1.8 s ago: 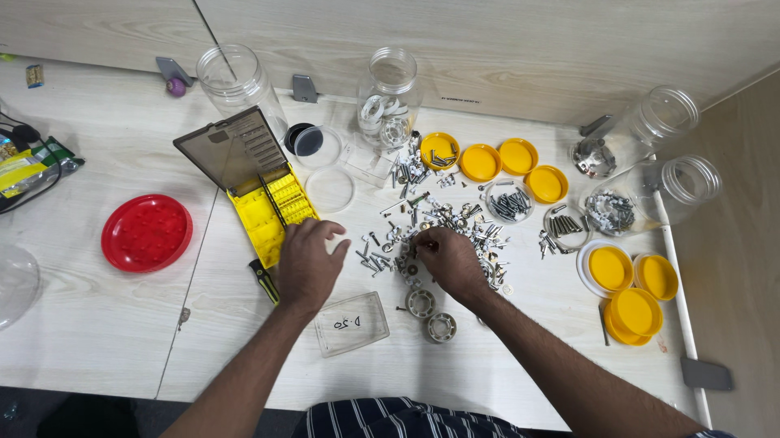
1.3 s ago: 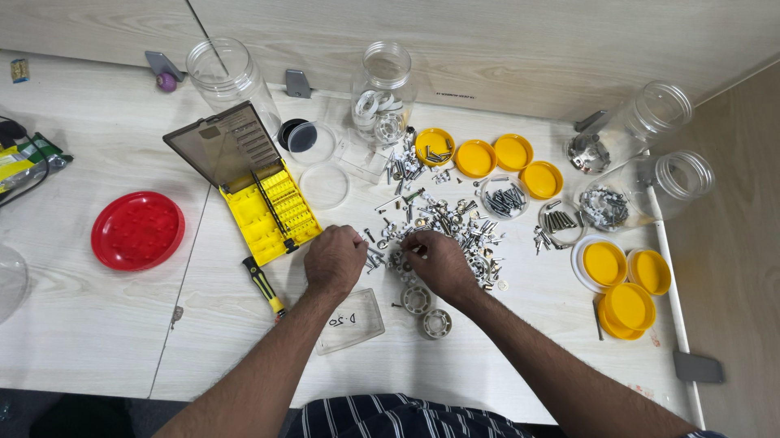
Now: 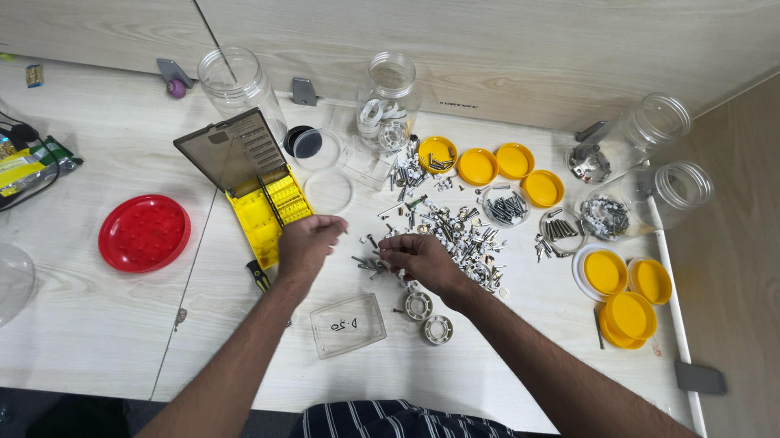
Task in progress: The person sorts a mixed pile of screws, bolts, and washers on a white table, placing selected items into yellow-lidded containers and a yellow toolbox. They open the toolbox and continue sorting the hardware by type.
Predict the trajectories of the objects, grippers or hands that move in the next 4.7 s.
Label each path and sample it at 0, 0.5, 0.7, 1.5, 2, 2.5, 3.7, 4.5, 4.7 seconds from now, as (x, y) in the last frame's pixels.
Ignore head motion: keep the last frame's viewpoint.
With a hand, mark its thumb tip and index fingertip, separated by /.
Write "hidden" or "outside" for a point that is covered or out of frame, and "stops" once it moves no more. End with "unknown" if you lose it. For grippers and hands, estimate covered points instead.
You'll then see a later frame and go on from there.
small metal screwdriver bit: (342, 227) (294, 224) (295, 225) (297, 228) (302, 230) (302, 232) hidden hidden hidden
left hand: (342, 227)/(341, 226) (293, 220)/(287, 224) (295, 221)/(288, 224) (296, 225)/(292, 228) (302, 229)/(295, 228) (302, 234)/(299, 233) (407, 291)/(409, 272) (399, 287)/(400, 267) (388, 282)/(388, 259)
right hand: (386, 254)/(380, 251) (397, 259)/(389, 255) (398, 259)/(390, 255) (405, 260)/(398, 257) (416, 261)/(410, 256) (419, 261)/(411, 258) (436, 276)/(441, 267) (442, 268)/(447, 260) (441, 264)/(448, 251)

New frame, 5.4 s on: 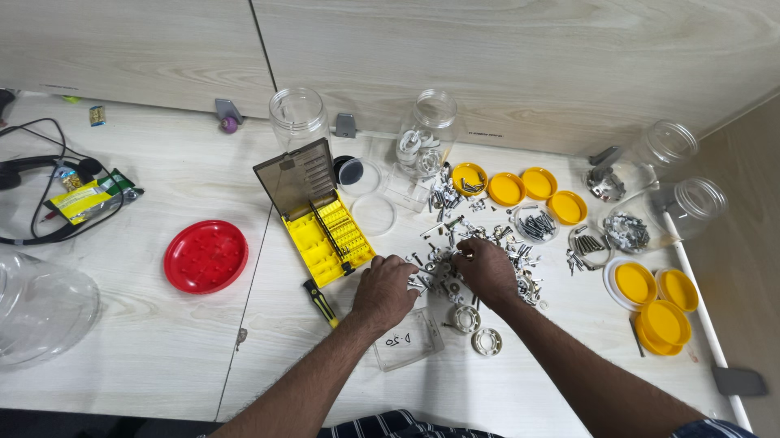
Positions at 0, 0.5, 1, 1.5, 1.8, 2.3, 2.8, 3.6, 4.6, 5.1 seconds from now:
small metal screwdriver bit: hidden hidden hidden (432, 252) (405, 251) (348, 238) (346, 237) hidden hidden hidden
left hand: (416, 296)/(413, 273) (412, 287)/(410, 273) (410, 287)/(406, 275) (412, 257)/(409, 258) (404, 248)/(404, 252) (349, 236)/(344, 236) (349, 238)/(345, 237) (357, 243)/(351, 234) (391, 263)/(392, 259) (390, 262)/(392, 260)
right hand: (454, 259)/(461, 248) (450, 262)/(455, 257) (446, 265)/(452, 258) (435, 255)/(440, 255) (407, 257)/(409, 255) (413, 263)/(412, 261) (415, 263)/(412, 263) (459, 240)/(466, 234) (439, 253)/(455, 259) (441, 255)/(454, 259)

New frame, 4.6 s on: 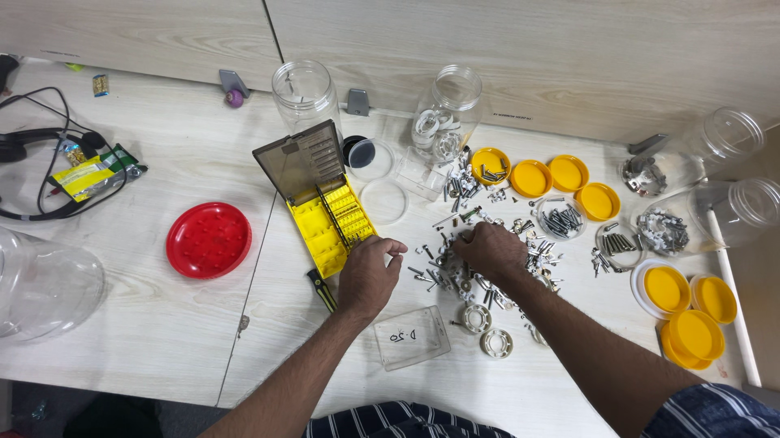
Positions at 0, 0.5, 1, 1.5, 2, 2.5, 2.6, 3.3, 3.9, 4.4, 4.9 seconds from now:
small metal screwdriver bit: hidden hidden (415, 238) (383, 224) (360, 232) (359, 230) (359, 229) (358, 231) hidden hidden hidden
small metal screwdriver bit: hidden hidden hidden (418, 240) (421, 240) (421, 239) (421, 240) (417, 242) (404, 234) (389, 225) (361, 220)
left hand: (400, 259)/(401, 253) (399, 257)/(402, 254) (418, 246)/(413, 235) (384, 222)/(378, 221) (361, 231)/(352, 237) (362, 234)/(352, 230) (362, 233)/(352, 229) (363, 236)/(355, 234) (402, 231)/(399, 232) (391, 225)/(385, 224) (362, 221)/(358, 220)
right hand: (453, 247)/(469, 254) (454, 249)/(468, 253) (419, 237)/(420, 247) (421, 236)/(421, 247) (423, 245)/(423, 254) (424, 246)/(425, 254) (424, 246)/(425, 254) (422, 248)/(420, 251) (409, 244)/(407, 244) (420, 254)/(416, 251) (431, 267)/(425, 265)

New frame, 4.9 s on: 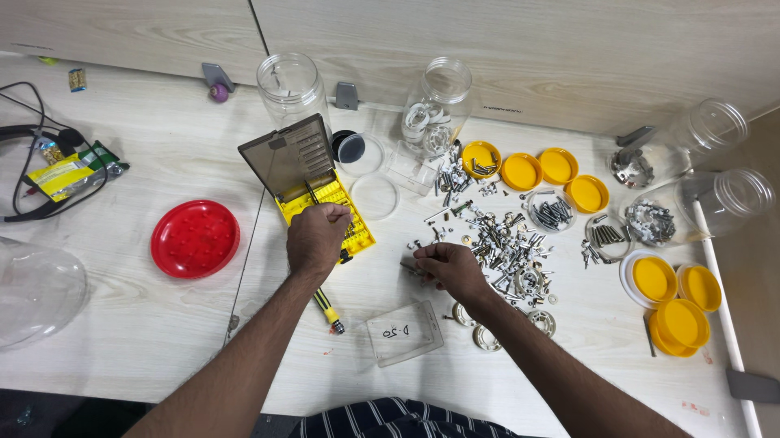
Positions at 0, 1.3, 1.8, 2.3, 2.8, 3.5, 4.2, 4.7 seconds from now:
small metal screwdriver bit: hidden hidden hidden hidden (433, 232) (369, 214) (358, 220) (359, 220)
left hand: (351, 217)/(346, 216) (353, 223)/(348, 221) (358, 232)/(353, 227) (376, 237)/(371, 221) (415, 251)/(412, 232) (374, 218)/(371, 211) (359, 219)/(355, 219) (357, 221)/(357, 219)
right hand: (421, 262)/(416, 260) (455, 239)/(451, 235) (487, 238)/(488, 230) (475, 258)/(477, 248) (439, 243)/(437, 237) (427, 250)/(425, 244) (433, 261)/(431, 254) (433, 261)/(431, 254)

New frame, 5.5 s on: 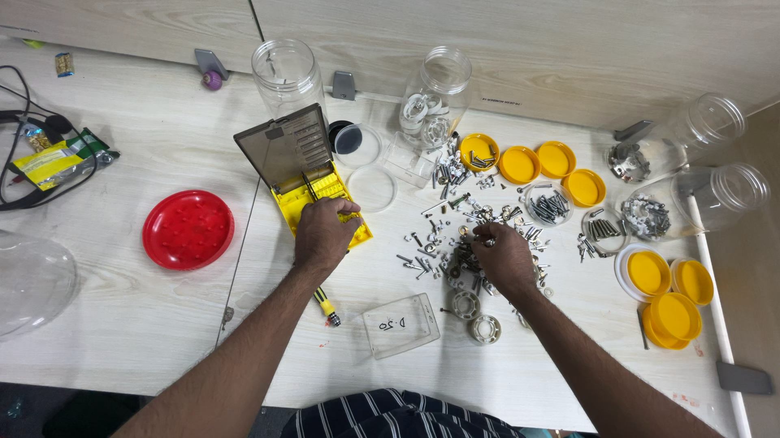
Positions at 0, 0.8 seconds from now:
left hand: (360, 221)/(354, 214) (407, 258)/(405, 254)
right hand: (474, 245)/(477, 233) (460, 253)/(468, 245)

